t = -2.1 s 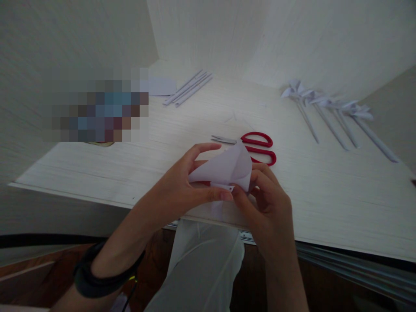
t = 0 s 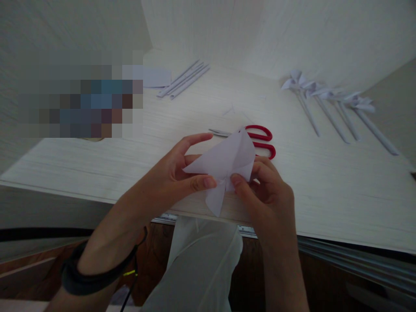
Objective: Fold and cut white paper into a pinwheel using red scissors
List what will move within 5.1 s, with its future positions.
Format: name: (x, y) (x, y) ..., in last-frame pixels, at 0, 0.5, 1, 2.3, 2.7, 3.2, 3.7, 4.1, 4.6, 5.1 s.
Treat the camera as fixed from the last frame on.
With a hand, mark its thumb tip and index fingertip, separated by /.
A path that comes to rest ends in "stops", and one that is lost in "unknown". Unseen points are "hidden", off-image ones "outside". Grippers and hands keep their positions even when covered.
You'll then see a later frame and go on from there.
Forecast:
left hand: (220, 177)/(213, 139) (226, 188)/(214, 140) (223, 183)/(216, 142) (225, 178)/(215, 141) (225, 180)/(215, 142) (226, 179)/(214, 140) (227, 178)/(213, 141) (224, 178)/(219, 146) (214, 153)/(218, 160) (229, 181)/(225, 173)

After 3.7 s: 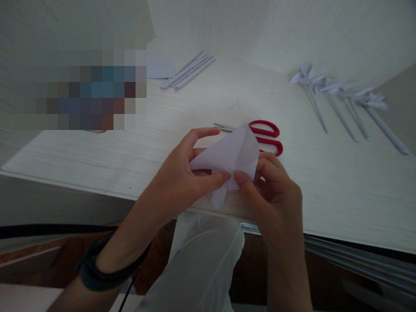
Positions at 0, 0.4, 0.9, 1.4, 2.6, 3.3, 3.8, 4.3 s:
white paper pinwheel head: (231, 160) (232, 162) (233, 167) (235, 170) (234, 169) (234, 168) (234, 167) (235, 170)
left hand: (235, 174)/(221, 135) (233, 173)/(228, 140) (224, 146)/(229, 154) (239, 176)/(235, 167) (234, 170)/(233, 156) (236, 172)/(232, 152) (238, 167)/(230, 149) (234, 179)/(232, 158)

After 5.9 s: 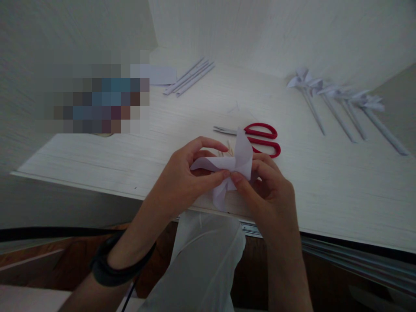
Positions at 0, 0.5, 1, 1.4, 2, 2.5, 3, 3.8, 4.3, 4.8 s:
white paper pinwheel head: (233, 167) (233, 168) (232, 167) (234, 168) (206, 151) (195, 139) (192, 138) (200, 140) (203, 141) (205, 142)
small wooden pin with white tip: hidden hidden hidden hidden hidden hidden (229, 150) (205, 154) stops
left hand: (232, 174)/(227, 152) (229, 174)/(228, 149) (229, 174)/(226, 151) (230, 176)/(226, 151) (205, 152)/(192, 137) (191, 139)/(177, 127) (191, 139)/(176, 129) (196, 145)/(191, 140) (196, 151)/(195, 146) (196, 154)/(196, 147)
right hand: (231, 172)/(230, 173) (233, 172)/(231, 173) (233, 171)/(231, 172) (235, 173)/(231, 176) (245, 156)/(242, 150) (239, 150)/(231, 150) (234, 153)/(231, 155) (208, 161)/(215, 162) (209, 161)/(218, 168) (211, 162)/(222, 170)

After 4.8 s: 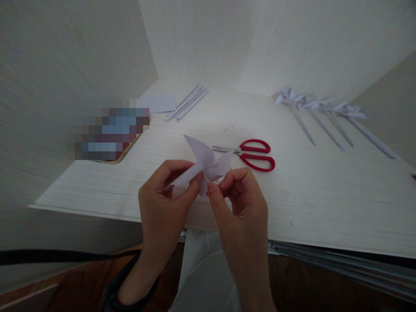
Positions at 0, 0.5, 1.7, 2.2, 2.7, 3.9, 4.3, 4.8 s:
right hand: (212, 184)/(222, 192) (215, 185)/(220, 189) (210, 185)/(201, 179) (214, 179)/(212, 189) (215, 182)/(205, 190) (201, 182)/(210, 200) (212, 185)/(209, 199) (213, 180)/(209, 200)

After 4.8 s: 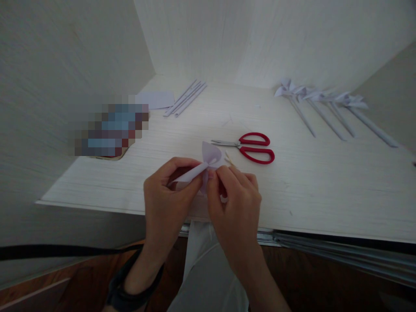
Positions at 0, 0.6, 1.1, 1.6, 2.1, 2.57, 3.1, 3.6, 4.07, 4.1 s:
white paper pinwheel head: (207, 163) (209, 162) (209, 162) (212, 162) (207, 163) (204, 162) (211, 161) (222, 177) (224, 189) (224, 189)
small wooden pin with white tip: (211, 172) (211, 173) (210, 172) (209, 170) (207, 168) (205, 164) hidden hidden hidden hidden
left hand: (200, 173)/(203, 167) (202, 171)/(203, 165) (203, 173)/(203, 165) (208, 173)/(208, 162) (206, 166)/(201, 155) (205, 165)/(197, 152) (208, 172)/(206, 163) (208, 182)/(217, 180) (210, 197)/(216, 197) (209, 197)/(216, 197)
right hand: (211, 172)/(209, 191) (212, 178)/(210, 190) (209, 175)/(207, 189) (212, 175)/(207, 188) (211, 174)/(214, 196) (222, 172)/(220, 195) (211, 173)/(210, 182) (220, 184)/(215, 195) (219, 195)/(215, 195) (219, 194)/(215, 194)

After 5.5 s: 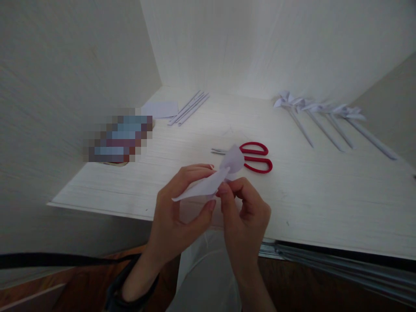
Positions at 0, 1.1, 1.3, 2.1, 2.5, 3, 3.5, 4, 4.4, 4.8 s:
white paper pinwheel head: (220, 177) (188, 170) (190, 170) (226, 188) (241, 168) (296, 173) (300, 171) (305, 171) (305, 171) (292, 172)
rolled white paper stick: hidden hidden hidden hidden hidden hidden (197, 100) (207, 85) (192, 122) (190, 134)
left hand: (212, 198)/(216, 176) (189, 171)/(187, 167) (190, 172)/(187, 170) (215, 187)/(212, 167) (180, 154)/(179, 146) (197, 115)/(189, 107) (194, 118)/(188, 108) (174, 108)/(171, 110) (162, 141)/(160, 144) (167, 145)/(166, 143)
right hand: (221, 184)/(221, 202) (226, 191)/(217, 210) (229, 184)/(220, 188) (239, 193)/(236, 197) (254, 172)/(250, 172) (306, 179)/(299, 177) (306, 185)/(297, 177) (375, 205)/(354, 184) (345, 183)/(335, 172) (293, 177)/(289, 167)

